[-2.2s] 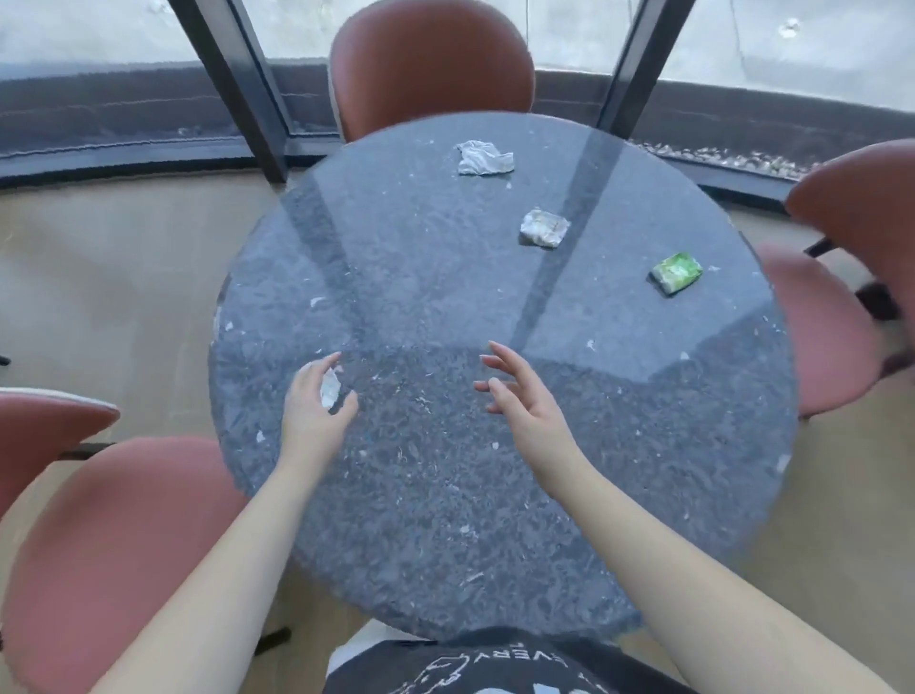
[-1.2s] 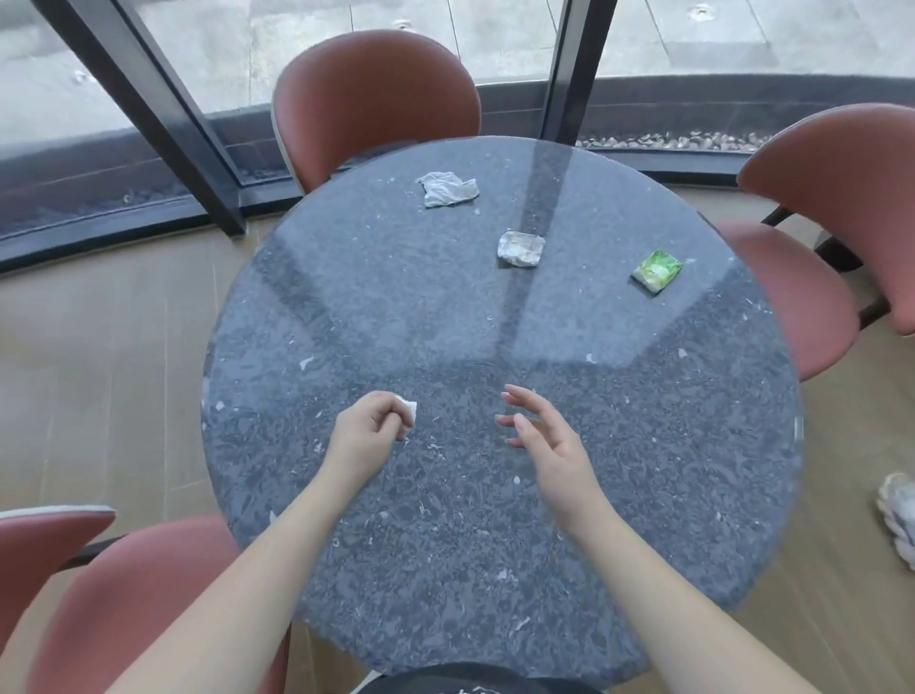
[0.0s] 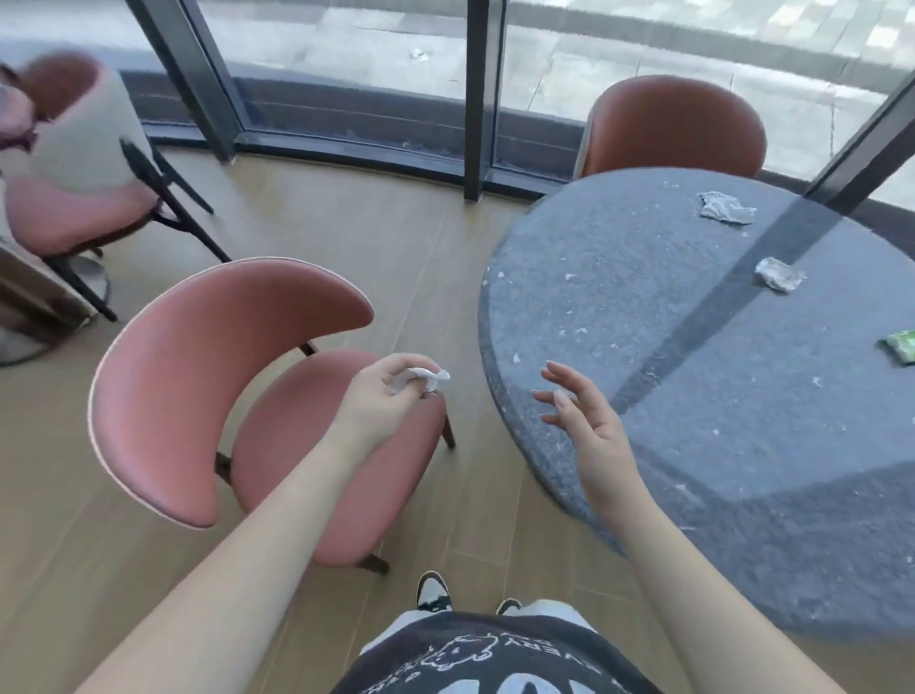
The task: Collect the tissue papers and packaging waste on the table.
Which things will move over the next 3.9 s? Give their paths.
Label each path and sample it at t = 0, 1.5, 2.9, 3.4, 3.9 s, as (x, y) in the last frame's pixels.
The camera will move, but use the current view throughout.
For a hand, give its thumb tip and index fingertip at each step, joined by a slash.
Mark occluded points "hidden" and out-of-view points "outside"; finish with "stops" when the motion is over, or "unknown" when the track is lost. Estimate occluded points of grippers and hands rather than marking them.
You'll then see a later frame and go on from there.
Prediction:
small crumpled white tissue: (420, 378) outside outside outside (43, 28)
left hand: (424, 386)/(436, 382) outside outside outside (97, 69)/(105, 50)
right hand: (555, 396)/(545, 370) outside outside outside (105, 62)/(116, 50)

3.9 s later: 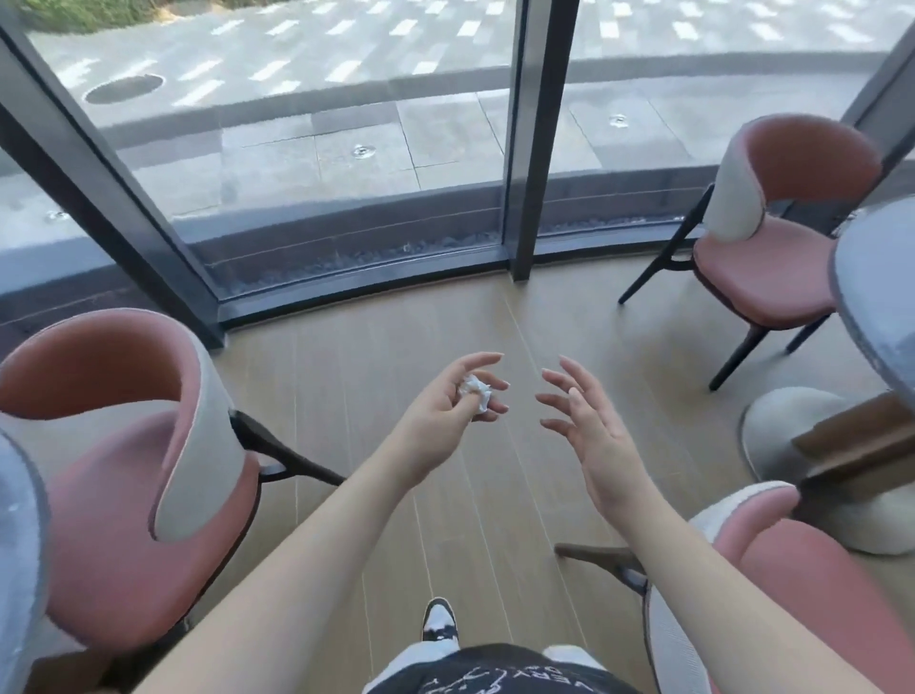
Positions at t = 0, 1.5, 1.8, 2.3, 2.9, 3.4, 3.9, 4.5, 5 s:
small crumpled white tissue: (476, 391) (782, 160) (868, 166) outside outside outside hidden hidden hidden
left hand: (475, 394)/(499, 362) (788, 157)/(788, 165) (873, 168)/(879, 170) outside outside outside outside outside outside
right hand: (568, 392)/(554, 360) (857, 177)/(868, 177) outside outside outside outside outside outside outside

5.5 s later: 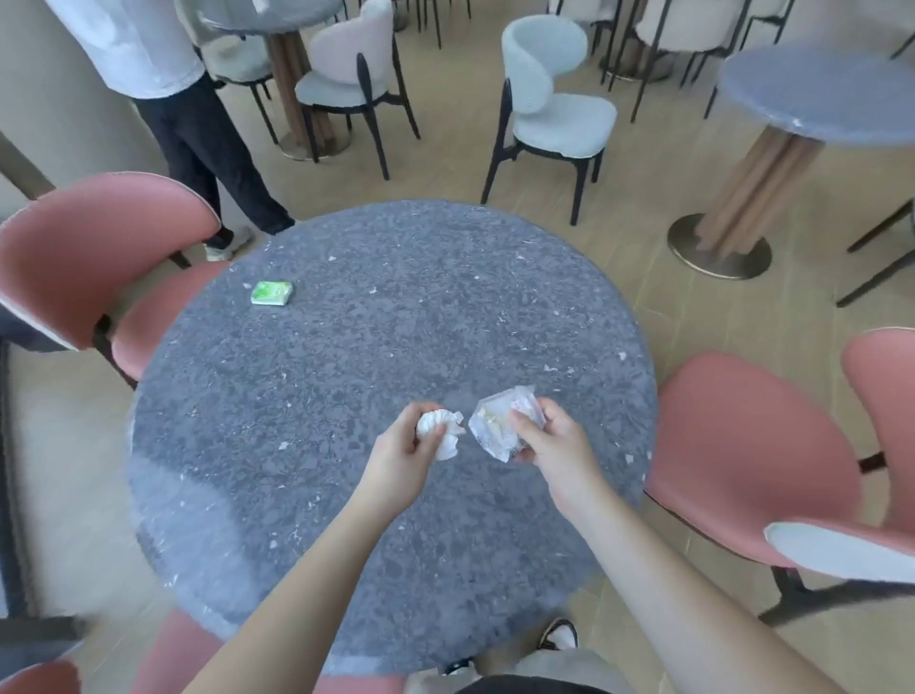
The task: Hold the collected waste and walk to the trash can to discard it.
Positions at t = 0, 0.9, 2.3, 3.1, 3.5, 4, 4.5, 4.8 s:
crumpled white tissue: (442, 429) outside outside outside outside outside outside outside
clear plastic wrapper: (505, 422) outside outside outside outside outside outside outside
left hand: (441, 420)/(448, 419) outside outside outside outside outside outside outside
right hand: (508, 412)/(508, 406) outside outside outside outside outside outside outside

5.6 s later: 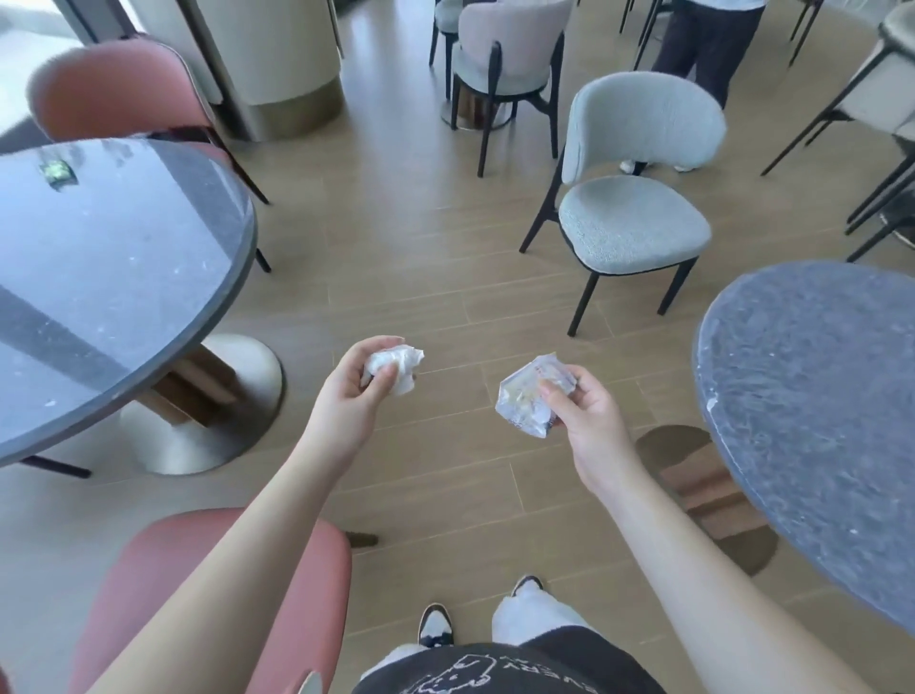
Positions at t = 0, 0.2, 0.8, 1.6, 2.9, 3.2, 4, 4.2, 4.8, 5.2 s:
crumpled white tissue: (395, 365) (423, 313) (383, 208) (320, 96) (173, 58) (137, 43) (38, 77) (36, 95) (28, 123) (37, 131)
clear plastic wrapper: (533, 395) (551, 319) (476, 205) (402, 87) (236, 39) (193, 26) (70, 80) (58, 105) (58, 175) (65, 182)
left hand: (398, 361)/(405, 344) (429, 313)/(426, 296) (389, 210)/(387, 201) (319, 105)/(323, 84) (181, 71)/(180, 49) (146, 53)/(143, 32) (34, 76)/(33, 70) (33, 94)/(31, 86) (19, 127)/(13, 119) (29, 135)/(22, 129)
right hand: (540, 383)/(538, 375) (554, 309)/(552, 299) (478, 199)/(473, 192) (401, 83)/(395, 74) (236, 34)/(229, 30) (192, 23)/(184, 19) (64, 78)/(62, 77) (54, 105)/(48, 101) (48, 172)/(45, 181) (57, 181)/(46, 186)

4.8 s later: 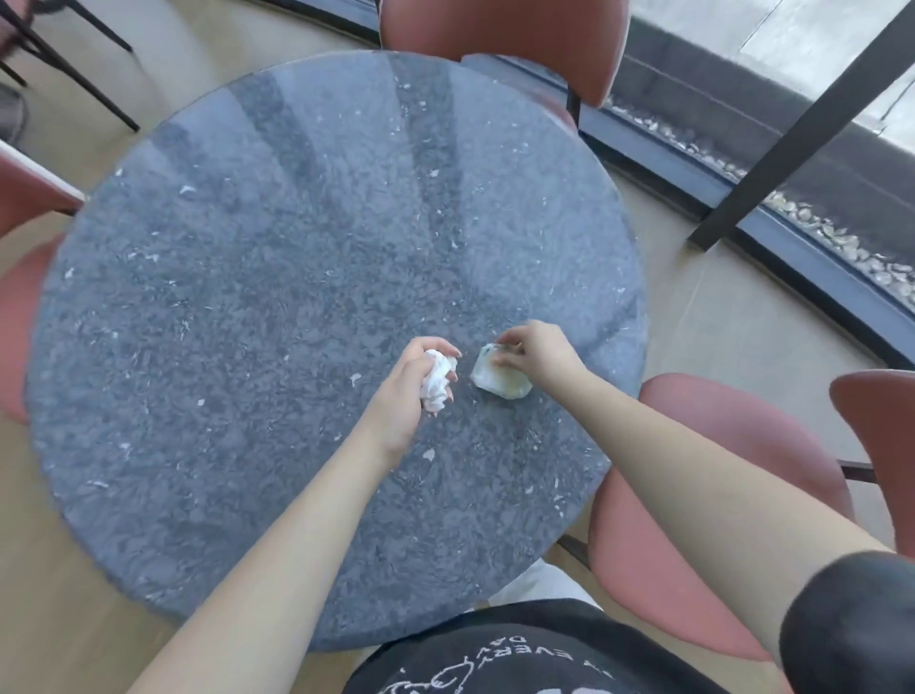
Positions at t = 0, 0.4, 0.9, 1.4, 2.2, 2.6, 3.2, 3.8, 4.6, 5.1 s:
crumpled white tissue: (436, 379) (415, 385) (463, 432) (655, 595) outside outside outside outside outside outside
clear plastic wrapper: (500, 371) (500, 374) (543, 411) outside outside outside outside outside outside outside
green tissue packet: (499, 359) (495, 352) (563, 388) outside outside outside outside outside outside outside
left hand: (431, 362)/(462, 358) (409, 370)/(438, 363) (458, 418)/(492, 413) (647, 609)/(687, 603) outside outside outside outside outside outside
right hand: (496, 359)/(502, 349) (495, 363)/(506, 345) (539, 396)/(557, 394) (782, 687)/(786, 674) outside outside outside outside outside outside

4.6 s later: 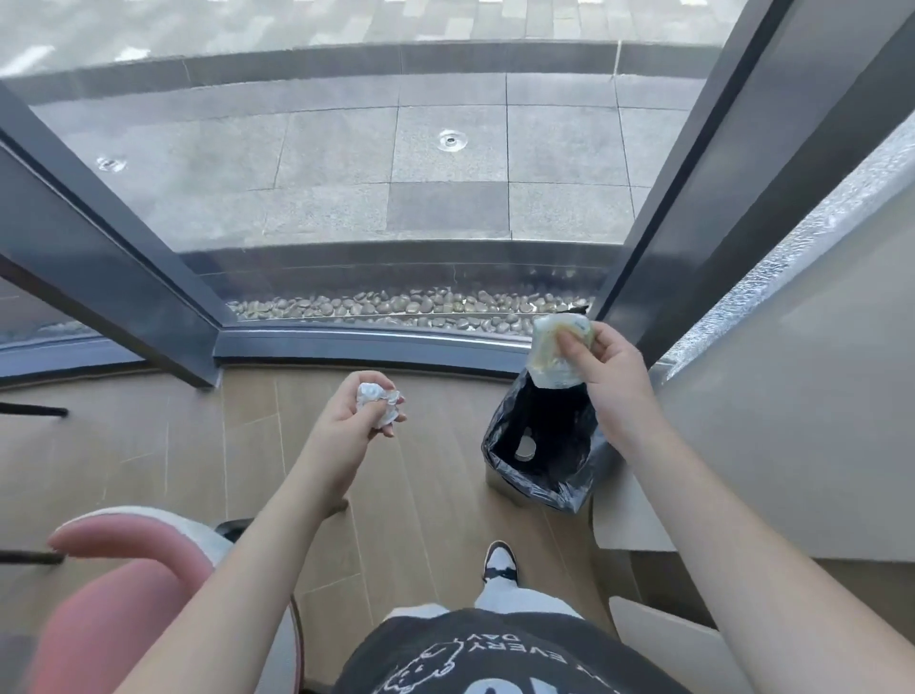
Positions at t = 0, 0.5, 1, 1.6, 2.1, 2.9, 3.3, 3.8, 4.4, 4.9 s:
crumpled white tissue: (377, 402) (233, 347) (51, 330) outside outside outside (29, 553) hidden hidden hidden
clear plastic wrapper: (559, 351) (373, 267) (181, 227) outside outside outside outside (57, 526) (124, 527) (105, 528)
green tissue packet: (573, 335) (381, 251) (181, 208) outside outside outside outside (41, 529) (112, 531) (93, 531)
wrinkled white tissue sheet: hidden hidden hidden (208, 561) (208, 561) (208, 561) (208, 561) (208, 561) (207, 564) (181, 549)
left hand: (385, 406)/(395, 393) (239, 350)/(241, 333) (65, 338)/(51, 315) outside outside outside (32, 553)/(28, 546) (157, 551)/(155, 551) (211, 561)/(198, 593) (183, 547)/(190, 555)
right hand: (558, 332)/(556, 328) (368, 255)/(369, 255) (172, 217)/(170, 218) outside outside outside outside (49, 533)/(48, 534) (121, 534)/(119, 534) (102, 536)/(99, 537)

